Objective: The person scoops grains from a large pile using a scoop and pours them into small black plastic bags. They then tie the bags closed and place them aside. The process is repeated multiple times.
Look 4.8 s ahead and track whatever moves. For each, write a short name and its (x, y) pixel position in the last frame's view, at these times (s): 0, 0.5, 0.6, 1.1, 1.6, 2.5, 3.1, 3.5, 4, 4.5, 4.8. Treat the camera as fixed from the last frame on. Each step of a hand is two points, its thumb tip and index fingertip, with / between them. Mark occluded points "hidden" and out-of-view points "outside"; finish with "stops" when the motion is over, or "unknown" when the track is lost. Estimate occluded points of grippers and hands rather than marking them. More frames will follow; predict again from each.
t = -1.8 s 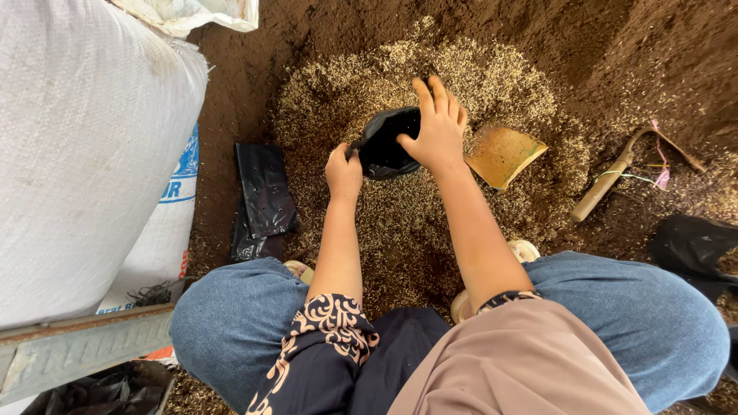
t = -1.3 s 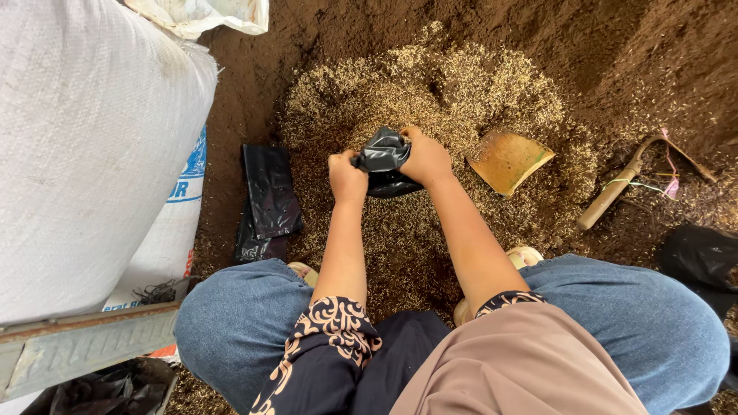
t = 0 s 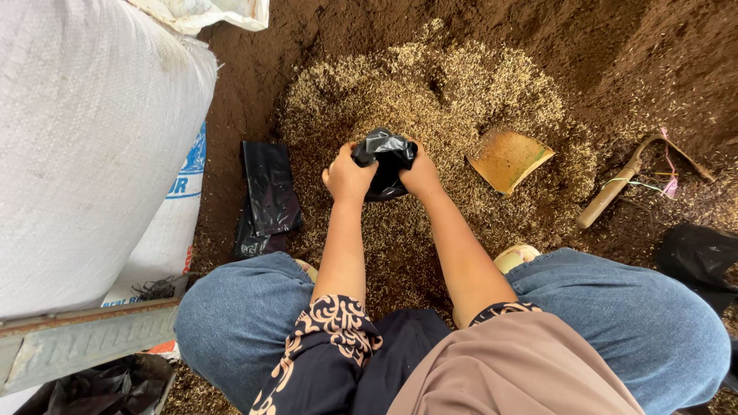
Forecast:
small black plastic bag: (384, 164) (383, 173) (387, 175) (347, 140) (341, 125) (340, 95) (340, 95) (299, 95) (301, 90) (329, 105) (355, 139)
yellow plastic scoop: (510, 160) (510, 160) (510, 160) (510, 160) (510, 160) (466, 153) (438, 164) (435, 170) (444, 172) (442, 170) (434, 177)
left hand: (373, 166)/(357, 151) (353, 172)/(342, 165) (364, 171)/(349, 164) (323, 162)/(317, 163) (317, 160)/(315, 158) (358, 176)/(339, 181) (418, 170)/(400, 160) (308, 119)/(284, 124) (312, 117)/(295, 109) (309, 127)/(308, 125) (325, 153)/(332, 147)
right hand: (399, 171)/(408, 140) (424, 173)/(430, 143) (415, 173)/(430, 137) (434, 171)/(437, 168) (422, 146)/(425, 151) (486, 178)/(495, 151) (443, 167)/(457, 174) (440, 165)/(453, 176) (448, 170)/(466, 180) (447, 166)/(462, 176) (436, 145)/(443, 150)

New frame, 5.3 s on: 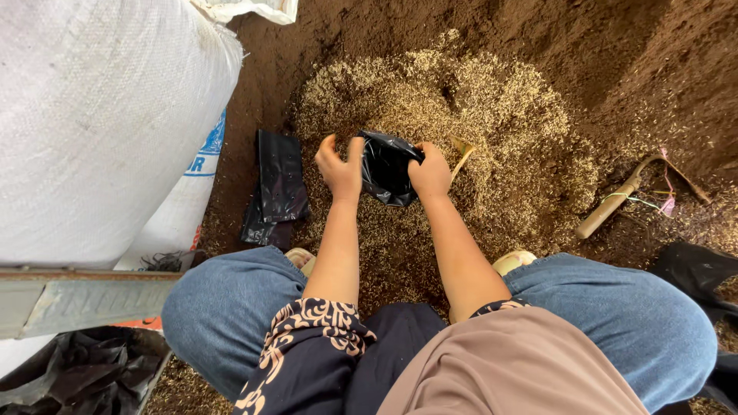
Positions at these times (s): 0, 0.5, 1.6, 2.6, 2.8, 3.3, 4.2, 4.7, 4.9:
small black plastic bag: (389, 168) (376, 156) (367, 132) (402, 145) (395, 153) (408, 153) (408, 153) (407, 141) (407, 141)
yellow plastic scoop: (459, 161) (453, 172) (479, 140) (447, 138) (424, 131) (528, 132) (546, 147) stops
left hand: (358, 146)/(334, 139) (336, 150)/(329, 143) (346, 135)/(334, 139) (402, 169)/(401, 161) (386, 169)/(385, 164) (382, 165)/(378, 158) (372, 148)/(372, 151) (340, 143)/(352, 149) (328, 153)/(343, 153)
right hand: (415, 161)/(417, 150) (455, 146)/(465, 147) (483, 135)/(489, 143) (428, 149)/(473, 134) (406, 152)/(446, 118) (498, 137)/(560, 121) (438, 146)/(440, 144) (517, 140)/(516, 146) (572, 159)/(580, 167)

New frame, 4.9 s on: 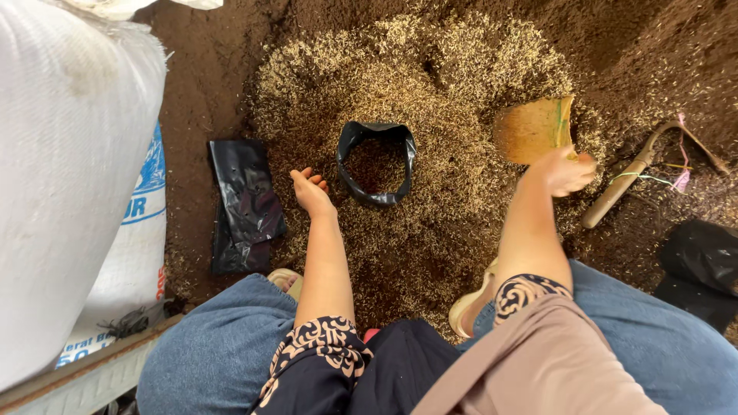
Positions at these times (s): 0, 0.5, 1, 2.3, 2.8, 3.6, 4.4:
small black plastic bag: (376, 164) (376, 164) (376, 164) (376, 164) (370, 180) (370, 184) (373, 189)
yellow plastic scoop: (536, 130) (521, 142) (483, 133) (473, 133) (480, 109) (466, 100) (504, 123)
left hand: (291, 172)/(310, 167) (306, 140)/(310, 142) (342, 123)/(325, 130) (334, 92)/(351, 97) (361, 159)/(335, 162) (353, 183)/(342, 185) (353, 186)/(343, 196)
right hand: (569, 148)/(578, 157) (556, 146)/(570, 154) (493, 140)/(523, 118) (473, 136)/(482, 140) (479, 126)/(492, 123) (437, 144)/(509, 109) (408, 166)/(426, 141)

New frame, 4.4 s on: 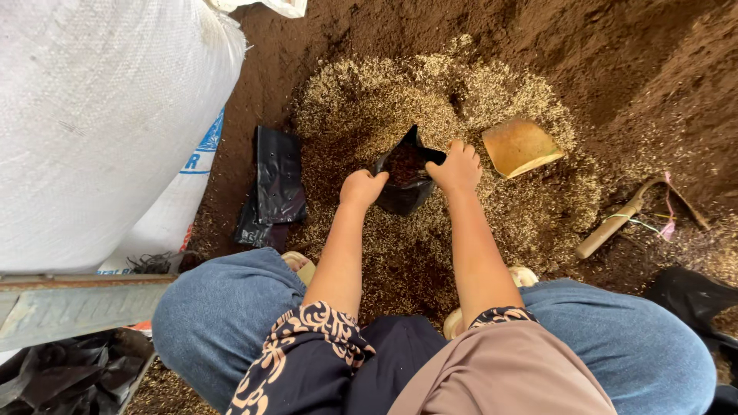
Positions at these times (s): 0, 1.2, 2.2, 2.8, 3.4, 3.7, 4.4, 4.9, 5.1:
small black plastic bag: (406, 172) (402, 159) (408, 159) (418, 185) (425, 179) (419, 179) (413, 173) stops
left hand: (383, 175)/(372, 184) (387, 195)/(370, 182) (402, 198)/(403, 199) (393, 200)/(393, 204) (394, 199)/(391, 204) (383, 176)/(381, 167) (388, 197)/(386, 198) (435, 180)/(418, 176) (429, 181)/(427, 182)
right hand: (433, 166)/(452, 148) (407, 150)/(418, 153) (408, 162)/(425, 170) (441, 158)/(428, 166) (410, 167)/(408, 180) (424, 154)/(410, 167) (425, 141)/(405, 150) (436, 175)/(427, 188) (428, 180)/(422, 193)

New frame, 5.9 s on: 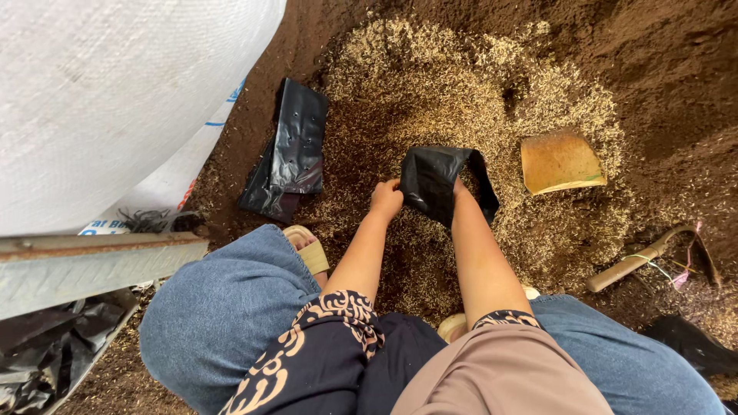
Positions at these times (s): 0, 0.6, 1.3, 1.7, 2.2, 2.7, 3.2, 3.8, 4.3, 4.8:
small black plastic bag: (442, 183) (456, 203) (491, 202) (478, 202) (488, 195) (492, 204) (486, 221) (477, 216) (486, 209) (488, 201)
left hand: (396, 194)/(398, 184) (439, 155)/(428, 151) (444, 186)/(440, 185) (448, 206)/(439, 169) (465, 174)/(460, 166) (498, 215)/(491, 214) (474, 183)/(469, 185) (476, 174)/(457, 170) (463, 188)/(464, 169) (460, 168)/(457, 167)
right hand: (433, 162)/(422, 172) (472, 188)/(468, 188) (508, 174)/(509, 173) (484, 194)/(517, 170) (510, 177)/(510, 180) (460, 225)/(469, 210) (450, 230)/(459, 209) (456, 226)/(456, 210) (452, 197)/(454, 186) (438, 198)/(440, 186)

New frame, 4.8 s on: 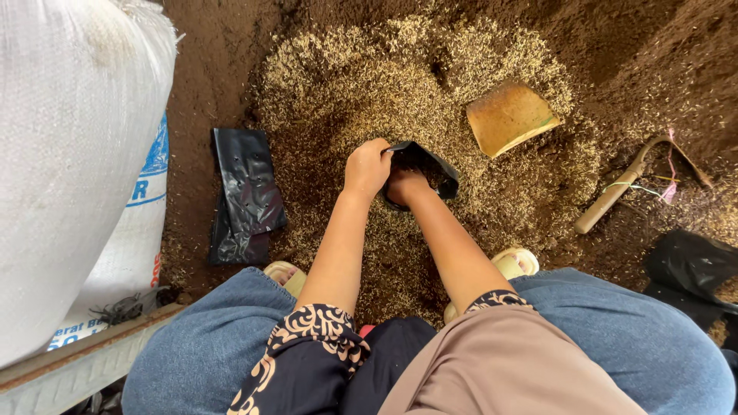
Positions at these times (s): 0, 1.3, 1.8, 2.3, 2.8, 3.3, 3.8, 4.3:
small black plastic bag: (420, 174) (387, 196) (396, 197) (393, 180) (389, 187) (397, 188) stops
yellow plastic scoop: (511, 119) (511, 119) (511, 119) (511, 119) (511, 119) (511, 119) (487, 130) (475, 123)
left hand: (388, 152)/(386, 151) (359, 169)/(353, 178) (366, 175)/(360, 189) (363, 193)/(359, 205) (366, 210)/(361, 216) (340, 139)/(332, 142) (351, 139)/(326, 139) (358, 134)/(338, 137)
right hand: (387, 185)/(387, 172) (416, 195)/(433, 190) (426, 159)/(425, 149) (381, 194)/(376, 186) (385, 190)/(366, 178) (523, 135)/(545, 141) (516, 141)/(528, 127) (497, 147)/(506, 122)

